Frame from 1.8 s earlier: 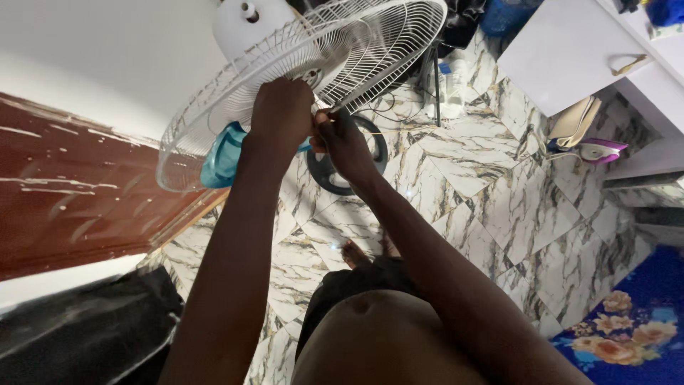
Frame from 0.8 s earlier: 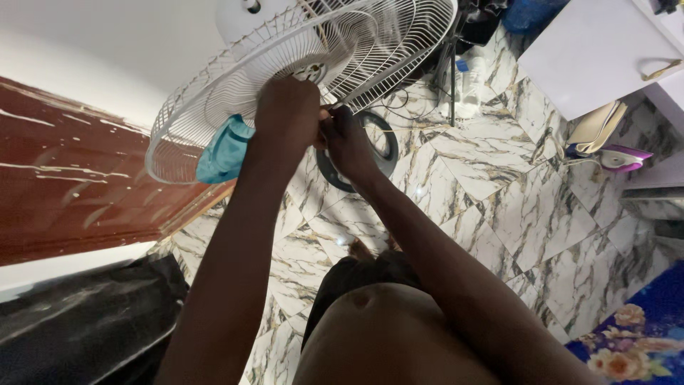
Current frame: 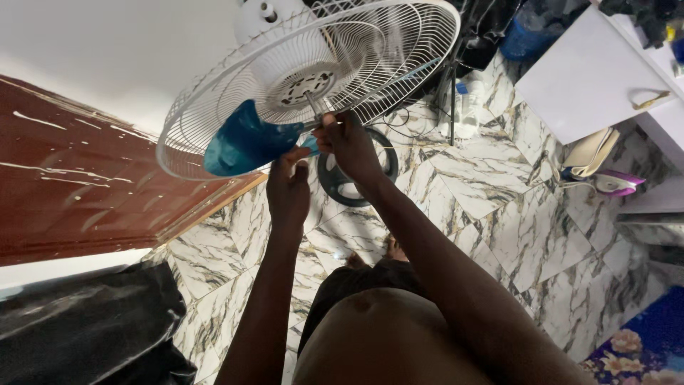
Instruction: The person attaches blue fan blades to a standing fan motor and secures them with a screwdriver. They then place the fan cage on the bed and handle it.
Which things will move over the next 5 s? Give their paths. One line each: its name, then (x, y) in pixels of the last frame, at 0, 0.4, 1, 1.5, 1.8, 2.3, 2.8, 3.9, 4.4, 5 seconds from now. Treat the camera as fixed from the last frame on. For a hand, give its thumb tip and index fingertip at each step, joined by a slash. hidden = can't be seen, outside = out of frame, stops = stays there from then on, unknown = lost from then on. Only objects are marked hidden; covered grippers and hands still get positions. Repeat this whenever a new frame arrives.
blue three-blade fan propeller: (315, 124) (312, 124) (310, 121) (299, 107) (297, 100) (282, 79) (257, 60) stops
left hand: (304, 164)/(306, 153) (301, 165)/(294, 132) (306, 156)/(299, 131) (303, 144)/(289, 112) (303, 136)/(289, 110) (296, 115)/(281, 89) (279, 96)/(261, 67) (270, 81)/(263, 77) (267, 86)/(255, 62) (274, 87)/(262, 71)
right hand: (329, 115)/(327, 123) (326, 113)/(321, 126) (312, 132)/(319, 108) (298, 115)/(311, 89) (311, 110)/(320, 95) (288, 106)/(305, 73) (265, 93)/(262, 52) (273, 93)/(268, 57) (269, 92)/(271, 52) (273, 89)/(272, 51)

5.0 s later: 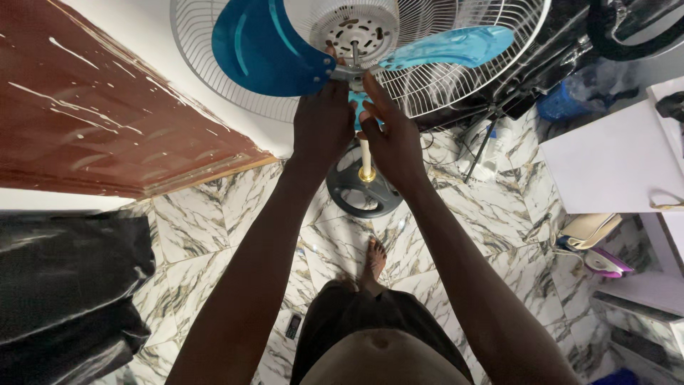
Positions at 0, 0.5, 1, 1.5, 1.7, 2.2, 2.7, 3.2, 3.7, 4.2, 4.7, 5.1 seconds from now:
left hand: (354, 107)/(346, 86) (353, 113)/(343, 81) (354, 112)/(344, 71) (355, 114)/(342, 64) (355, 112)/(342, 62) (355, 113)/(340, 58) (357, 114)/(342, 68) (358, 114)/(346, 77) (358, 112)/(344, 73) (354, 111)/(347, 78) (351, 114)/(341, 70) (344, 103)/(339, 81)
right hand: (361, 116)/(372, 76) (364, 116)/(371, 78) (366, 116)/(372, 73) (362, 115)/(372, 74) (364, 114)/(372, 74) (364, 115)/(371, 74) (365, 115)/(371, 73) (367, 114)/(372, 74) (366, 111)/(371, 75) (360, 102)/(366, 75) stops

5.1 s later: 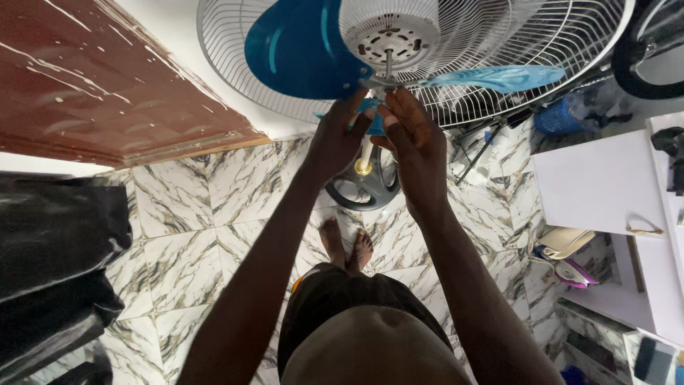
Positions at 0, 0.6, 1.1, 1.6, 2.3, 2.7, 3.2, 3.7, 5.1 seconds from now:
blue three-blade fan propeller: (385, 84) (388, 84) (387, 90) (388, 96) (381, 97) (381, 94) (378, 88) (373, 85) (369, 99)
left hand: (370, 112)/(367, 87) (384, 107)/(374, 85) (386, 110)/(375, 88) (384, 108)/(374, 98) (378, 110)/(369, 101) (373, 98)/(372, 92) (373, 99)/(374, 88) (366, 97)/(369, 88) (364, 110)/(360, 104)
right hand: (391, 118)/(401, 90) (391, 120)/(406, 89) (386, 130)/(400, 96) (393, 137)/(395, 112) (386, 145)/(384, 114) (385, 143)/(384, 111) (376, 138)/(383, 106) (372, 134)/(378, 100) (382, 137)/(375, 113)

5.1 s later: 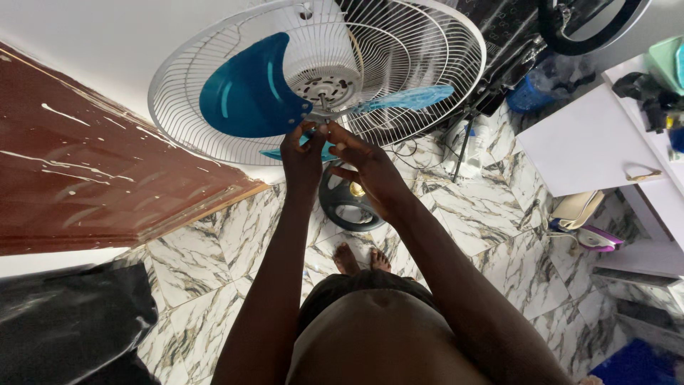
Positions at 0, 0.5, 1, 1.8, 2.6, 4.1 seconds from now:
blue three-blade fan propeller: (324, 117) (326, 114) (324, 115) (332, 119) (339, 130) (383, 183)
left hand: (324, 128)/(320, 124) (323, 125)/(325, 121) (328, 127)/(324, 117) (329, 129)/(332, 128) (337, 139)/(329, 141) (378, 201)/(365, 186)
right hand: (340, 144)/(333, 127) (339, 146)/(334, 124) (337, 145)/(332, 124) (337, 156)/(337, 126) (346, 171)/(348, 136) (400, 221)/(387, 188)

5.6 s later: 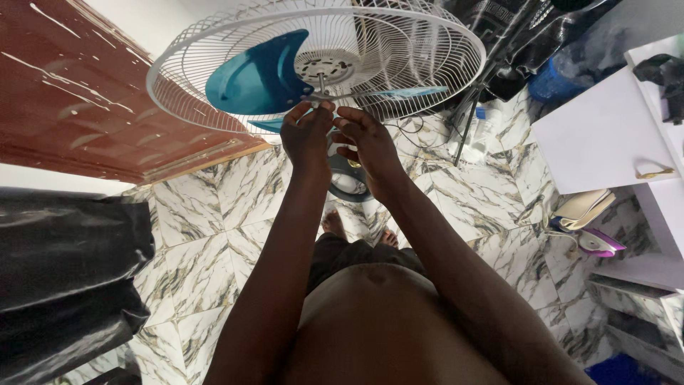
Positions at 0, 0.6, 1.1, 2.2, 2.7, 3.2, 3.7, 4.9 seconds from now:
left hand: (327, 105)/(309, 104) (327, 97)/(312, 92) (323, 93)/(326, 92) (323, 127)/(318, 113) (327, 117)/(315, 110) (327, 116)/(325, 111) (327, 118)/(323, 110) (332, 151)/(335, 137)
right hand: (344, 123)/(336, 113) (341, 114)/(336, 107) (343, 114)/(336, 107) (343, 122)/(343, 108) (339, 107)/(338, 104) (337, 106)/(335, 113) (334, 109)/(332, 114) (354, 141)/(349, 132)

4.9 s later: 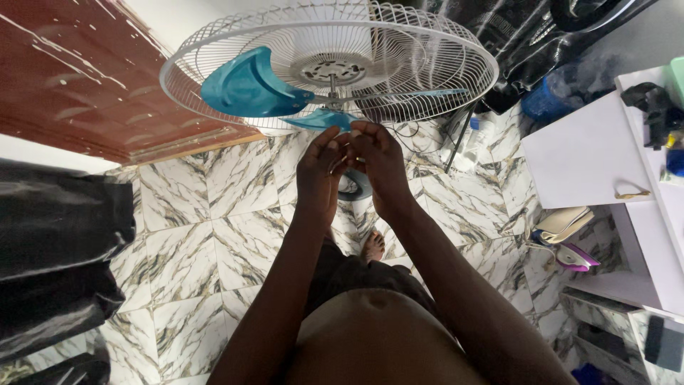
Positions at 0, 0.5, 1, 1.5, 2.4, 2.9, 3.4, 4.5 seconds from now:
left hand: (333, 143)/(337, 130) (329, 137)/(334, 123) (332, 166)/(343, 153) (365, 181)/(379, 169) (507, 251)/(509, 232) (549, 295)/(578, 270) (674, 269)/outside outside
right hand: (356, 135)/(352, 126) (348, 137)/(344, 129) (348, 175)/(343, 170) (397, 203)/(394, 194) (564, 259)/(551, 243) (637, 296)/(622, 278) outside outside

